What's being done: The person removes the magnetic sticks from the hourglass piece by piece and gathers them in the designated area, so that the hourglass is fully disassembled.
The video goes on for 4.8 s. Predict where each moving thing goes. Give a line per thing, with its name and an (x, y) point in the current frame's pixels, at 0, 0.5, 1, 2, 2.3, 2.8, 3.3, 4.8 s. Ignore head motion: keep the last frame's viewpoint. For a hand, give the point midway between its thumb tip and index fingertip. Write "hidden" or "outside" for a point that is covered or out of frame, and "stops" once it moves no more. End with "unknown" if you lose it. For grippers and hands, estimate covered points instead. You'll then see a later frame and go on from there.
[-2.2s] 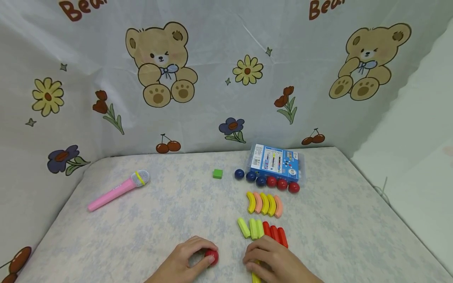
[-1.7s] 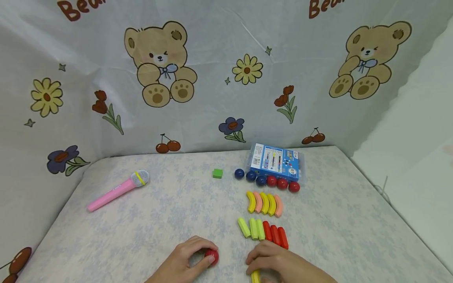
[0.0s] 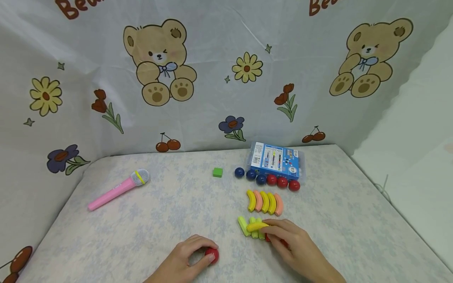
red magnetic ball: (212, 255) (212, 255) (211, 256) (211, 256) (211, 256) (212, 256) (218, 254) (222, 259)
yellow curved magnetic stick: (258, 226) (270, 222) (287, 213) (293, 208) (290, 208) (285, 204) stops
right hand: (267, 236) (279, 223) (296, 216) (295, 218) (292, 215) (288, 217) (258, 245) (234, 274)

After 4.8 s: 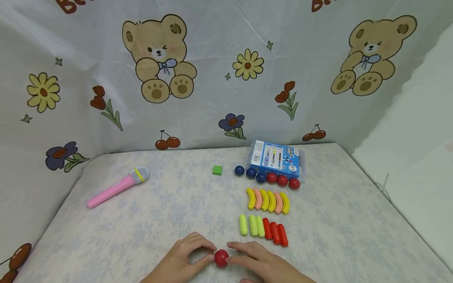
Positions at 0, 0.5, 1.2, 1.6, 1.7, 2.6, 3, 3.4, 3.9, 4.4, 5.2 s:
red magnetic ball: (222, 258) (223, 261) (225, 262) (225, 265) (224, 266) (227, 276) (225, 275) (233, 279) (238, 279) stops
right hand: (233, 273) (232, 277) (233, 275) (232, 278) (232, 279) (234, 280) outside outside stops

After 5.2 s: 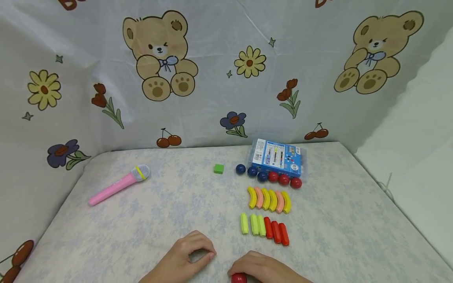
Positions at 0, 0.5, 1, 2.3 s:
red magnetic ball: (239, 279) (240, 279) (251, 263) (317, 181)
right hand: outside outside (248, 265) (320, 178)

